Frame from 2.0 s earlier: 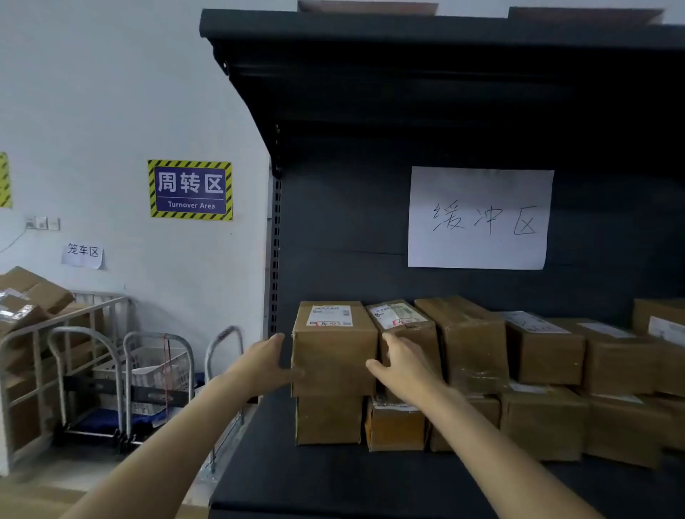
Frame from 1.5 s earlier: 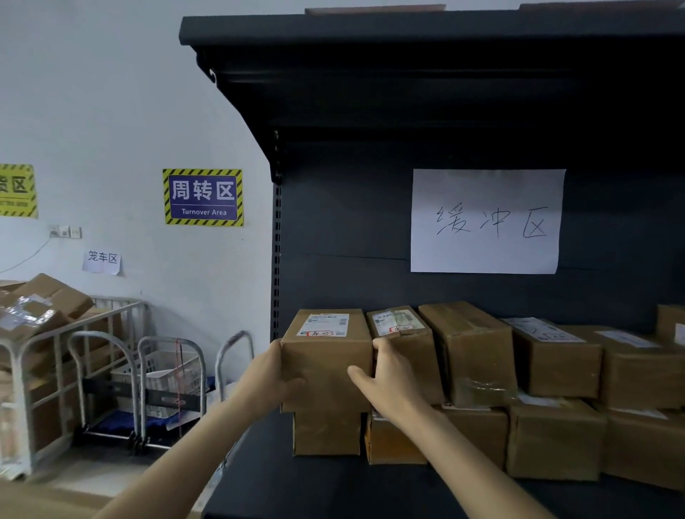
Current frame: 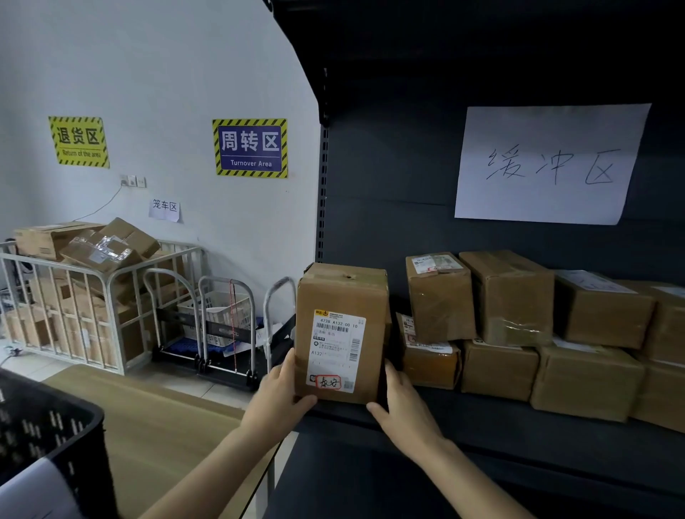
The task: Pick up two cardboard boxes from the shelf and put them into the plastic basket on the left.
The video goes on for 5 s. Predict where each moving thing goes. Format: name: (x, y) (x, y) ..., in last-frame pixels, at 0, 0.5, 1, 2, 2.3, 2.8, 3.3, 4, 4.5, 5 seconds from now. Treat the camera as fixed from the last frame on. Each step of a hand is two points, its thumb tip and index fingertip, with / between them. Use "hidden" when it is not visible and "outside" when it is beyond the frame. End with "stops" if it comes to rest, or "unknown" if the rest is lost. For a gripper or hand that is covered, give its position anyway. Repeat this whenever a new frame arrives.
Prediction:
narrow taped cardboard box with blue-marked label: (441, 297) (441, 297) (441, 297) (443, 297) (450, 310) (458, 331) (442, 360) (433, 357) (418, 350) (417, 351)
left hand: (314, 394)/(296, 344) (331, 407)/(317, 384) (406, 394)/(391, 349) (473, 280)/(423, 263) (485, 319)/(430, 280) (438, 357)/(419, 330) (411, 416)/(408, 363) (327, 397)/(306, 376) (314, 402)/(303, 342) (308, 395)/(301, 348)
right hand: (366, 397)/(381, 349) (403, 412)/(412, 370) (453, 397)/(463, 357) (513, 364)/(513, 328) (496, 342)/(498, 315) (483, 369)/(479, 346) (457, 417)/(461, 377) (444, 411)/(450, 374) (423, 405)/(431, 365) (422, 415)/(430, 364)

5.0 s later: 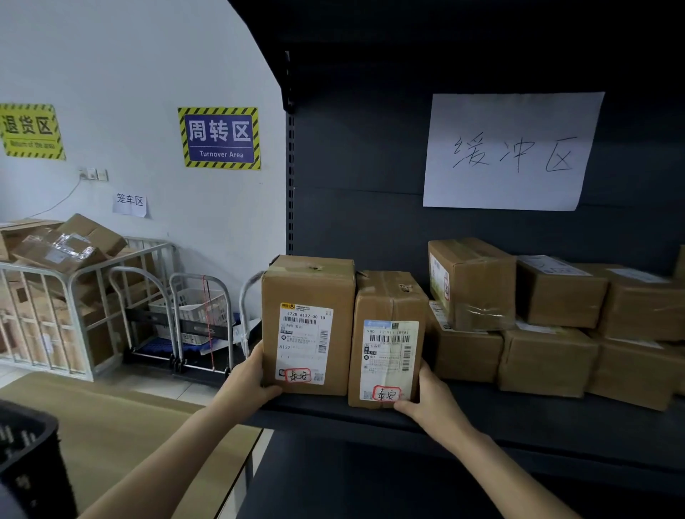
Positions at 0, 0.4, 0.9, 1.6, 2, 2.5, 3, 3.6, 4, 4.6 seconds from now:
large cardboard box with yellow-marked label: (307, 326) (298, 327) (259, 328) outside outside hidden hidden hidden hidden hidden
narrow taped cardboard box with blue-marked label: (387, 340) (383, 340) (353, 329) (174, 343) outside outside hidden outside outside outside
left hand: (278, 390)/(270, 343) (273, 390)/(265, 347) (231, 401)/(223, 350) outside outside unknown
right hand: (391, 403)/(400, 353) (390, 402)/(392, 357) (366, 391)/(367, 357) (199, 410)/(191, 371) outside outside unknown

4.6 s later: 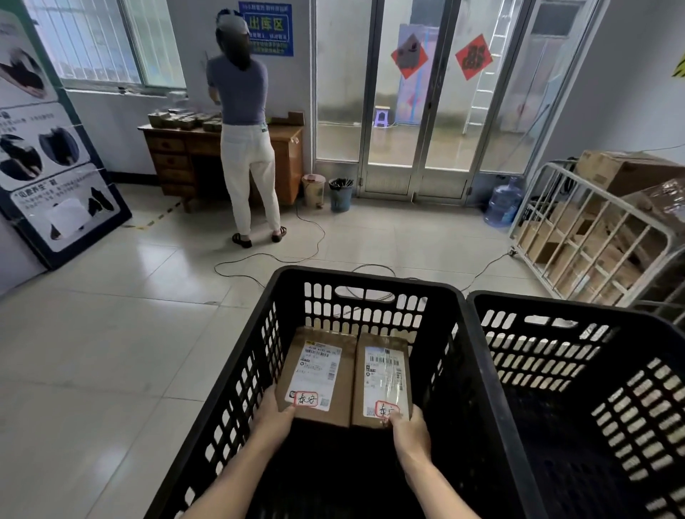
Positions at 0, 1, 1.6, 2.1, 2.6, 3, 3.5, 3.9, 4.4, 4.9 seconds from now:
left hand: (295, 408)/(283, 387) (299, 409)/(289, 382) (303, 424)/(299, 374) (324, 433)/(313, 384) (341, 441)/(326, 382) (362, 458)/(345, 384) outside/(389, 448) outside unknown
right hand: (394, 411)/(397, 406) (389, 400)/(409, 376) (372, 464)/(379, 417) (368, 421)/(374, 383) (377, 432)/(384, 397) (400, 454)/(412, 398) outside outside unknown

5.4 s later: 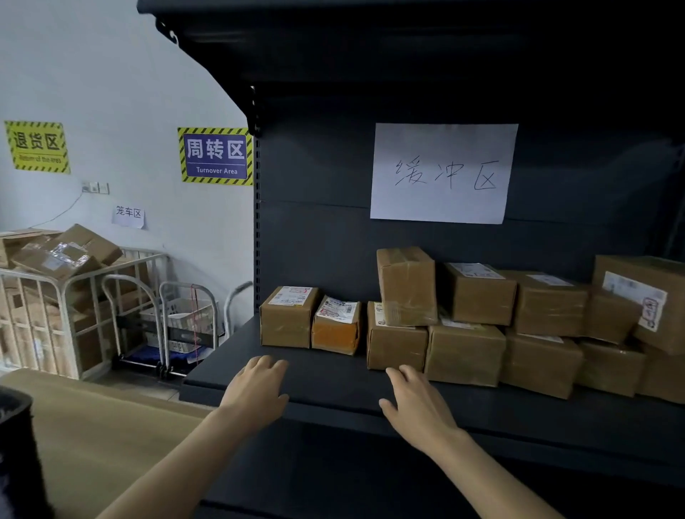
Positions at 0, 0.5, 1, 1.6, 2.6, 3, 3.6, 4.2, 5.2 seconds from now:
small cardboard box with yellow-marked label: (289, 317) (289, 317) (289, 317) (286, 309) (271, 318) (250, 312) (267, 325) (267, 292) (287, 325)
left hand: (286, 387)/(285, 358) (257, 334)/(255, 317) (271, 301)/(265, 297) (265, 310)/(267, 300) (268, 301)/(265, 269) (223, 306)/(214, 287) (249, 309)/(231, 276) (258, 289)/(252, 300) (272, 339)/(268, 294)
right hand: (378, 393)/(383, 361) (319, 335)/(329, 313) (293, 316)/(315, 295) (289, 316)/(303, 295) (283, 352)/(292, 338) (270, 330)/(276, 321) (291, 333)/(305, 316) (330, 328)/(338, 309) (338, 337)/(350, 299)

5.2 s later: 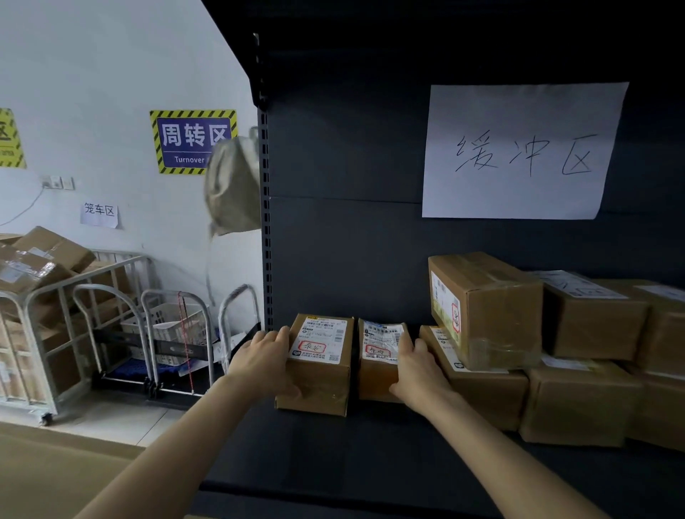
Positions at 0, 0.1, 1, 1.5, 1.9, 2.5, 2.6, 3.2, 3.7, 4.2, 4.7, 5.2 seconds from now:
small cardboard box with yellow-marked label: (317, 363) (317, 364) (314, 361) (301, 365) (277, 368) (22, 482) outside hidden hidden hidden hidden hidden
small orange-brown cardboard box: (382, 360) (383, 360) (379, 360) (368, 361) (352, 356) (183, 400) (114, 422) hidden hidden hidden hidden hidden
left hand: (304, 390)/(290, 324) (303, 390)/(299, 323) (313, 352)/(300, 340) (298, 382)/(285, 359) (271, 415)/(246, 369) outside outside unknown
right hand: (393, 382)/(402, 326) (392, 383)/(397, 339) (368, 376)/(400, 344) (377, 361)/(391, 348) (358, 374)/(365, 349) (202, 430)/(217, 396) (134, 462)/(156, 413) unknown

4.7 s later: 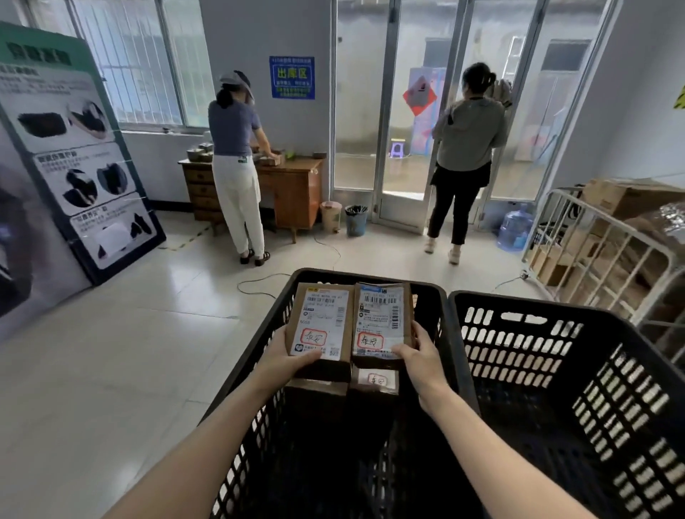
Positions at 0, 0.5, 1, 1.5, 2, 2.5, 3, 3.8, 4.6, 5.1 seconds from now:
left hand: (322, 354)/(305, 326) (322, 344)/(301, 327) (328, 335)/(321, 315) (328, 334)/(323, 318) (332, 349)/(323, 322) (365, 367)/(353, 334) (388, 408)/(389, 366) outside unknown
right hand: (392, 345)/(400, 318) (382, 344)/(387, 330) (366, 342)/(373, 324) (369, 346)/(371, 326) (378, 361)/(380, 330) (414, 375)/(414, 342) (491, 440)/(499, 398) unknown

